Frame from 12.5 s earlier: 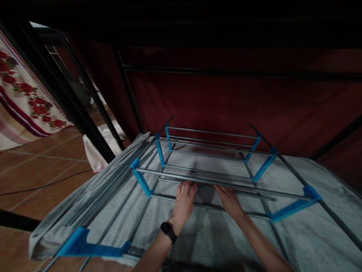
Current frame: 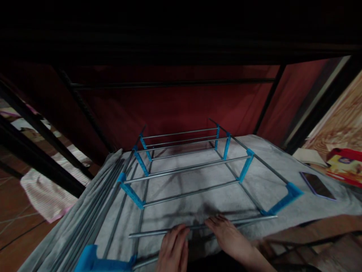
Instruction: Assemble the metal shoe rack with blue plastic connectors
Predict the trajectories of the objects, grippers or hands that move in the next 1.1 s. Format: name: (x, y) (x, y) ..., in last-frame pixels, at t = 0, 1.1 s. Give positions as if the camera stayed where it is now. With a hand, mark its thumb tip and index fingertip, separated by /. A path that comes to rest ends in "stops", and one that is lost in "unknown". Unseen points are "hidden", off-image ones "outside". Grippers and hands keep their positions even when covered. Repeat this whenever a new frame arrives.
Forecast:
gray metal rod: (204, 226) (194, 172)
left hand: (184, 246)/(190, 233) (185, 171)/(188, 171)
right hand: (220, 233)/(203, 227) (202, 176)/(199, 175)

